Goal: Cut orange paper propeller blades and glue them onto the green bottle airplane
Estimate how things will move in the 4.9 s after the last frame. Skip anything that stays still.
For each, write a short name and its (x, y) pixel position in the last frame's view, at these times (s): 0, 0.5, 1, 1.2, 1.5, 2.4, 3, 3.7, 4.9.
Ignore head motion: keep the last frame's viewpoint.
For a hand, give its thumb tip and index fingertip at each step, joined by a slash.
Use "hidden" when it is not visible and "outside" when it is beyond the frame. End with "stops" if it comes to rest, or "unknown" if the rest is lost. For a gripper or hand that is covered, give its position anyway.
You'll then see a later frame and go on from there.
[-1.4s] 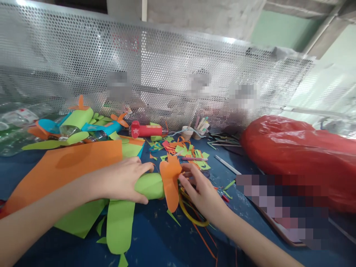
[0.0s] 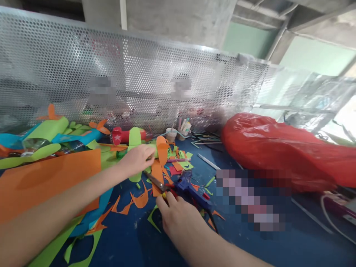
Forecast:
orange paper strip: (157, 178) (156, 176) (140, 169) (142, 230) (140, 244) (152, 249) stops
purple marker: (178, 160) (178, 160) (178, 160) (178, 160) (175, 161) (156, 203) (159, 220) stops
left hand: (153, 157)/(152, 158) (160, 163)/(162, 158) (135, 153)/(136, 147) (142, 192)/(145, 186) (141, 205)/(150, 195) (141, 223)/(145, 212) (140, 232)/(144, 237) (141, 232)/(147, 237) (140, 232)/(147, 235)
right hand: (166, 213)/(159, 204) (169, 224)/(159, 214) (171, 208)/(162, 203) (176, 182)/(177, 183) (177, 166)/(176, 159) (149, 198)/(152, 200) (140, 214)/(150, 216) (140, 218)/(151, 217) (140, 216)/(152, 218)

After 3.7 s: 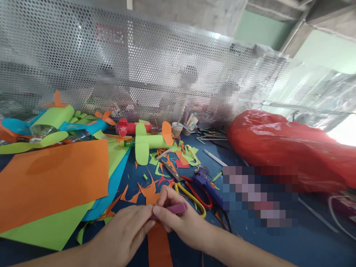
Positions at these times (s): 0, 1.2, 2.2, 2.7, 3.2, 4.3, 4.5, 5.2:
purple marker: (170, 211) (169, 212) (176, 196) (169, 200) (170, 197) stops
left hand: (152, 221)/(158, 226) (151, 221)/(157, 225) outside/(160, 230) outside/(166, 234) outside/(164, 237) (132, 263)/(167, 234) outside/(167, 233) outside/(166, 231)
right hand: (154, 208)/(163, 208) (154, 207)/(164, 208) (169, 180)/(178, 192) (160, 190)/(173, 200) (163, 186)/(175, 198) stops

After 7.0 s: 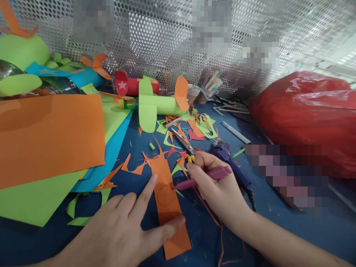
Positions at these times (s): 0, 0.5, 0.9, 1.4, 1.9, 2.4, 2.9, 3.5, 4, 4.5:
orange paper strip: (170, 208) (170, 208) (170, 208) (170, 208) (170, 208) (170, 208) (170, 208) (170, 208) (168, 188) (164, 182)
purple marker: (202, 179) (198, 176) (193, 179) (191, 180) (187, 176) (186, 175) (192, 177) (200, 179) (205, 166) (206, 172)
left hand: (152, 251)/(189, 217) (152, 253)/(187, 218) (153, 252)/(186, 218) (153, 251)/(187, 219) (156, 253)/(188, 216) (156, 253)/(187, 217) (157, 252)/(183, 219) (155, 253)/(185, 217) (164, 251)/(179, 200) (165, 227)/(161, 200)
right hand: (186, 164)/(203, 178) (181, 161)/(200, 176) (177, 162)/(193, 176) (174, 166)/(191, 179) (169, 168)/(182, 175) (170, 168)/(180, 173) (176, 169)/(188, 172) (186, 168)/(201, 178) (196, 145)/(199, 161) (190, 152)/(202, 170)

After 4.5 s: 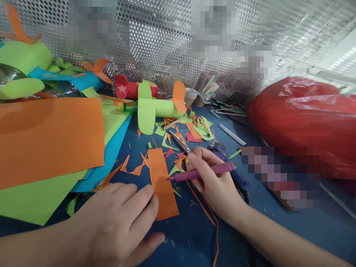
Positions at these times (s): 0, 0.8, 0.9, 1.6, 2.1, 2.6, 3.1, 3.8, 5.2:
purple marker: (201, 172) (187, 179) (187, 179) (187, 183) (186, 190) (189, 192) (194, 183) (195, 176) (203, 157)
left hand: (162, 225)/(159, 199) (156, 206)/(158, 195) (156, 205)/(157, 196) (149, 205)/(158, 193) (149, 205)/(157, 194) (149, 204)/(156, 194) (150, 203)/(157, 195) (149, 203)/(155, 197) (131, 172)/(153, 163)
right hand: (186, 153)/(197, 170) (169, 166)/(184, 178) (169, 166)/(184, 178) (168, 171)/(183, 184) (167, 184)/(182, 192) (169, 186)/(184, 191) (178, 177)/(192, 183) (177, 166)/(193, 179) (200, 152)/(200, 155)

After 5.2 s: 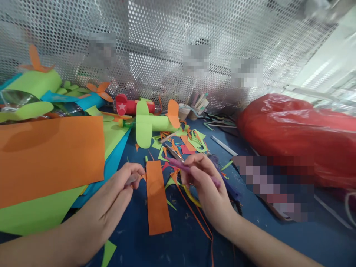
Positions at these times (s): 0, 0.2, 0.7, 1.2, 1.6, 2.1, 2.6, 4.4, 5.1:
orange paper strip: (157, 197) (157, 197) (157, 197) (157, 197) (157, 197) (157, 197) (157, 197) hidden (152, 145)
purple marker: (192, 170) (185, 185) (178, 189) (170, 186) (170, 188) (170, 180) (135, 160) hidden (126, 176)
translucent marker cap: (132, 179) (139, 180) (142, 188) (142, 193) hidden hidden hidden hidden hidden
scissors with yellow and red handles: (181, 161) (181, 161) (181, 161) (181, 161) (181, 161) (181, 161) (187, 169) (205, 176) (188, 183)
left hand: (129, 186)/(148, 176) (136, 180)/(147, 171) (142, 189)/(150, 176) (143, 191)/(150, 185) (139, 193)/(154, 194) (131, 190)/(160, 179) (126, 164)/(126, 172) unknown
right hand: (189, 165)/(189, 168) (182, 170)/(190, 180) (173, 176)/(183, 186) (169, 170)/(176, 183) (168, 170)/(176, 187) (190, 156)/(179, 183) (200, 181)/(193, 179) (173, 186)/(184, 180) (187, 205)/(184, 201)

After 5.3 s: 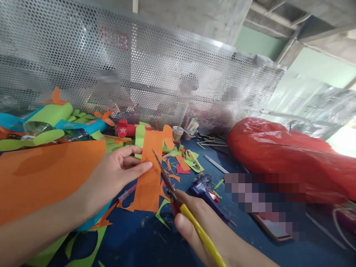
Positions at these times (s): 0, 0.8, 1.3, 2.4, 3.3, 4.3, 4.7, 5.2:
orange paper strip: (149, 171) (150, 173) (153, 174) (154, 176) (153, 177) (144, 182) (150, 185) (156, 184)
left hand: (155, 161)/(152, 152) (155, 164)/(145, 157) (157, 166)/(152, 153) (157, 167)/(160, 157) (156, 166)/(160, 154) (149, 158)/(156, 156) (154, 162)/(161, 163) (157, 165)/(161, 165)
right hand: (172, 216)/(173, 220) (170, 218)/(173, 218) (175, 215)/(174, 218) (174, 211)/(170, 215) (175, 210)/(169, 215) (173, 222)/(180, 223) (176, 223)/(164, 215) (182, 221)/(172, 225)

